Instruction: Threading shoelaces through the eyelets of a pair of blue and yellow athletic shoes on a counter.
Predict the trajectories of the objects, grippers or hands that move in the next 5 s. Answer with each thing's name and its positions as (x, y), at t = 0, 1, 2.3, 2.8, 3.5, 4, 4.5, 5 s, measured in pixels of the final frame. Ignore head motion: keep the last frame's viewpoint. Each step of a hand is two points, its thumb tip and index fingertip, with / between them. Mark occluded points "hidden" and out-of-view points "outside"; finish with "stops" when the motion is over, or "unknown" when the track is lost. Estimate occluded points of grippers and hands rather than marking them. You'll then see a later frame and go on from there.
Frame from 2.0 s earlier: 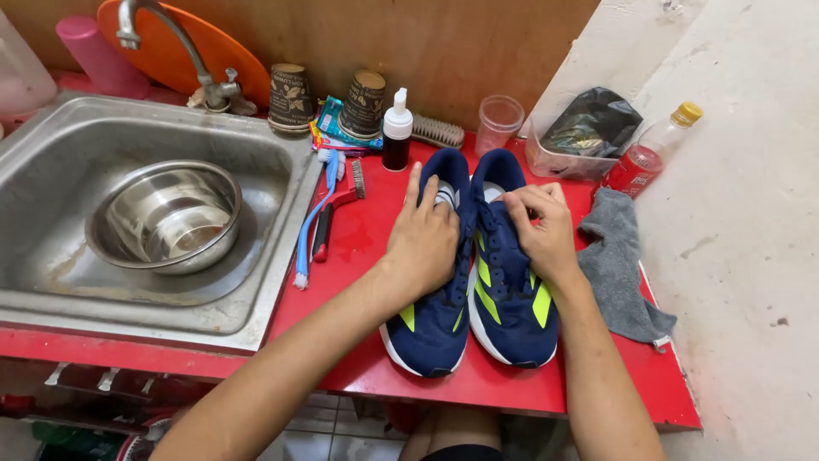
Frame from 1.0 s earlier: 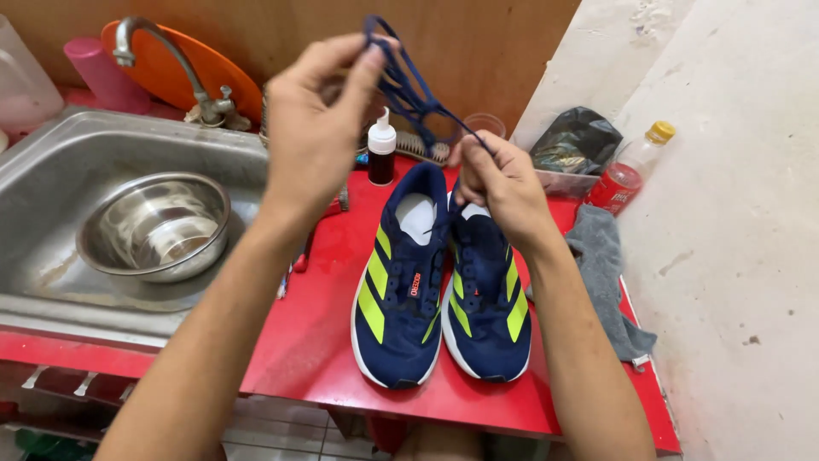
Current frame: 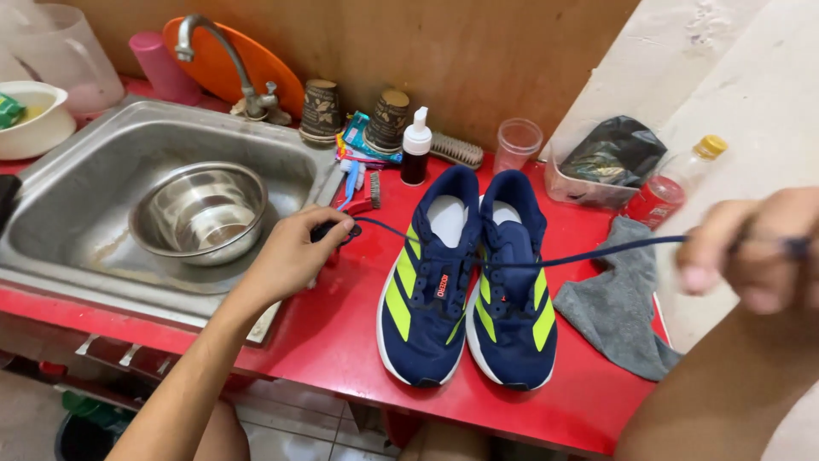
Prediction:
navy and yellow athletic shoe: (512, 282) (529, 278) (552, 251) stops
navy shoelace: (493, 265) (362, 263) (412, 242) (414, 234) (369, 272) (373, 311) (351, 273) (351, 270)
left hand: (350, 222)/(353, 230) (448, 288)/(434, 287) (448, 227)/(449, 227) (365, 258)/(368, 266) (313, 253)/(328, 259) (362, 267)/(365, 250) (447, 311)/(447, 304) (453, 311)/(454, 310)
right hand: outside/(778, 302) (496, 244)/(526, 253) (462, 259)/(471, 207) (597, 167)/(584, 210) (533, 223)/(502, 195) (468, 299)/(459, 297) (464, 304)/(458, 296) (462, 315)/(462, 299)

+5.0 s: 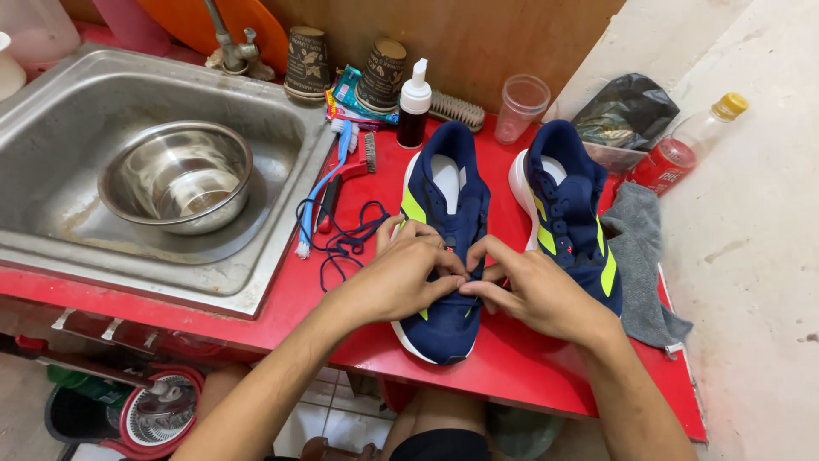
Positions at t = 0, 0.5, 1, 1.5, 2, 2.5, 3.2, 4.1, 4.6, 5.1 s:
navy shoelace: (348, 239) (351, 235) (351, 235) (353, 235) (354, 238) (349, 231) (483, 288) (485, 269) (496, 268) (467, 261)
left hand: (457, 283)/(457, 282) (462, 285)/(455, 281) (464, 280)/(458, 279) (454, 276)/(453, 241) (442, 294)/(445, 285) (434, 283)/(445, 267) (442, 245)/(465, 240) (415, 230)/(440, 227) (410, 219)/(425, 208) (389, 208)/(400, 204)
right hand: (467, 287)/(467, 270) (462, 296)/(467, 277) (463, 291)/(473, 278) (477, 259)/(462, 257) (551, 204)/(573, 170) (485, 290)/(473, 278) (524, 262)/(514, 273) (493, 260)/(500, 239) (524, 232)/(529, 231) (474, 267)/(477, 268)

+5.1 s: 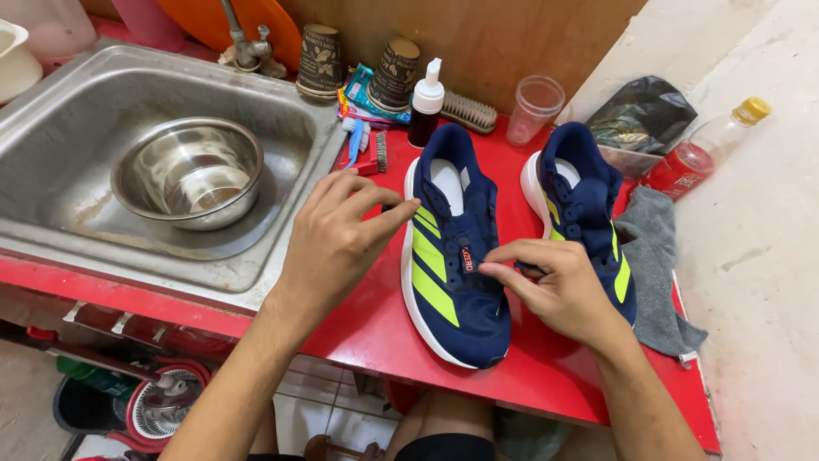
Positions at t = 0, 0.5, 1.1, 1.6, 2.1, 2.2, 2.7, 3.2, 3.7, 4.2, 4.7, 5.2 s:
navy shoelace: (480, 262) (501, 261) (506, 272) (500, 281) (514, 367) (512, 368) (515, 372) (508, 382) (499, 331) (499, 320) (497, 331) (497, 319)
left hand: (402, 208)/(413, 204) (371, 188)/(383, 183) (373, 186)/(384, 172) (390, 197)/(403, 181) (446, 274)/(451, 257) (447, 281)/(451, 266) (444, 284)/(444, 288) (437, 269)/(468, 250) (468, 229)/(470, 230) (463, 227)/(462, 233) (466, 230)/(476, 220) (464, 225)/(472, 220)
right hand: (486, 269)/(490, 270) (526, 236)/(542, 213) (534, 250)/(547, 229) (581, 254)/(583, 281) (473, 272)/(465, 266) (471, 280)/(459, 274) (471, 282)/(452, 274) (466, 270)/(460, 270) (488, 253)/(495, 230) (514, 250)/(512, 267) (518, 257)/(528, 250) (544, 231)/(544, 218)

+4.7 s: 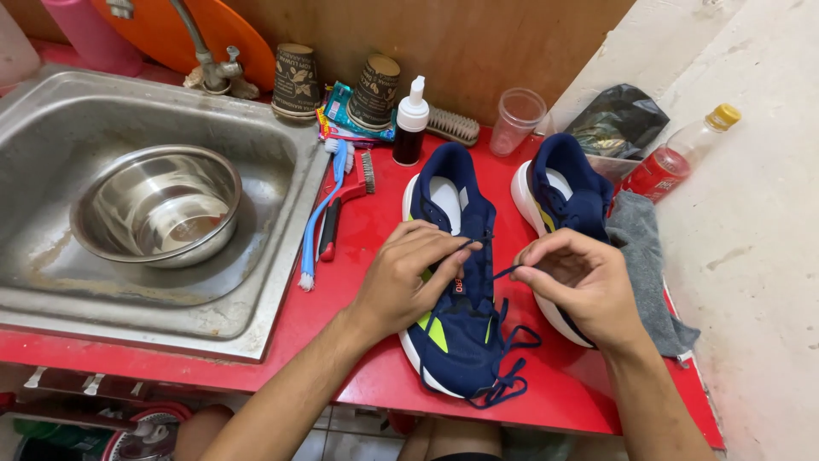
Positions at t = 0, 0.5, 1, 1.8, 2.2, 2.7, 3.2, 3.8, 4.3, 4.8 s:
navy and yellow athletic shoe: (452, 269) (452, 269) (452, 269) (452, 269) (477, 242) (441, 222) (406, 200) (428, 235) stops
navy shoelace: (505, 352) (506, 341) (503, 367) (503, 384) (500, 377) (497, 327) (486, 299) (480, 278) (472, 300) (569, 260)
left hand: (467, 252)/(475, 240) (464, 248)/(471, 241) (464, 251)/(462, 254) (430, 231)/(406, 214) (438, 225)/(412, 182) (423, 211)/(422, 196) (402, 194)/(392, 179) (411, 188)/(414, 199) (408, 188)/(414, 202) (406, 199)/(421, 201)
right hand: (518, 273)/(527, 266) (543, 247)/(542, 234) (474, 247)/(468, 231) (471, 248)/(460, 240) (527, 229)/(519, 221) (618, 198)/(600, 194) (502, 246)/(519, 266) (473, 281)/(474, 238) (473, 276)/(506, 287) (698, 185)/(685, 213)

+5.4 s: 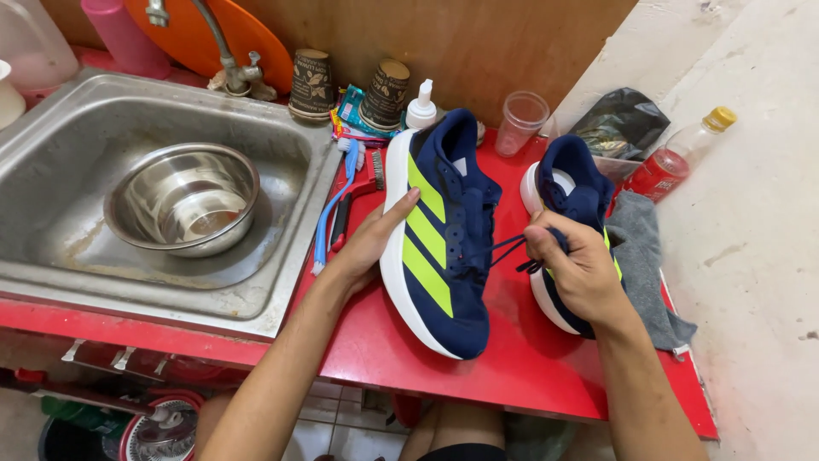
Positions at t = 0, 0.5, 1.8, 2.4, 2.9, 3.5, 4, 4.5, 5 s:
navy and yellow athletic shoe: (440, 234) (455, 249) stops
navy shoelace: (518, 246) (501, 257) (494, 270) (492, 272) (495, 273) (504, 273) (504, 274) (501, 270) (469, 261)
left hand: (428, 190)/(438, 207) (433, 220)/(420, 193) (448, 291)/(446, 280) (445, 290)/(453, 272) (447, 278)/(455, 276) (452, 287)/(457, 271) (468, 266)/(472, 256) (461, 238)/(474, 227) (455, 241)/(462, 232)
right hand: (529, 228)/(536, 264) (504, 229)/(503, 261) (474, 243)/(465, 256) (476, 241)/(469, 255) (478, 243)/(472, 255) (498, 227)/(482, 234) (506, 224)/(500, 212) (502, 227)/(491, 213) (483, 275)/(461, 242)

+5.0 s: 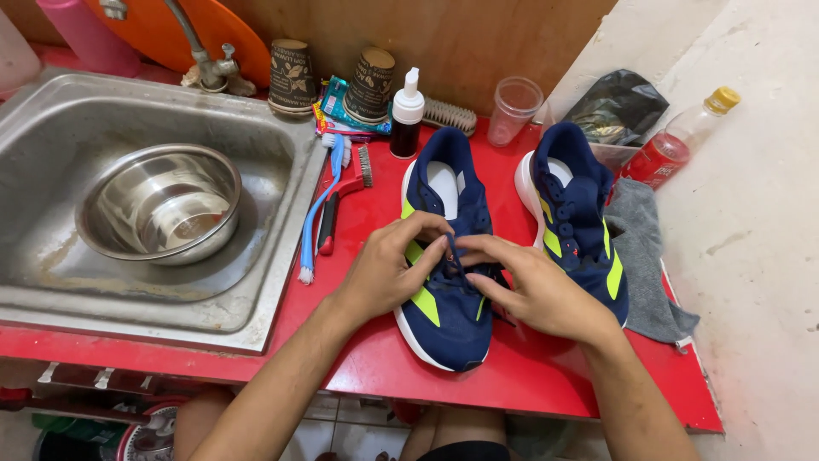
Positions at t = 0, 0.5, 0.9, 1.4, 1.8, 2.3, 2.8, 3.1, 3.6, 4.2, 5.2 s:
navy shoelace: (461, 262) (482, 271) (494, 281) (514, 253) (552, 159) outside outside outside outside outside (464, 273)
left hand: (446, 242)/(452, 232) (446, 245)/(451, 232) (473, 246)/(479, 235) (520, 184)/(528, 158) outside unknown
right hand: (477, 276)/(452, 242) (463, 272)/(452, 264) (487, 261)/(479, 251) (532, 208)/(526, 191) (591, 43)/(585, 32) outside outside outside outside (486, 225)/(438, 222) (458, 312)/(435, 348)

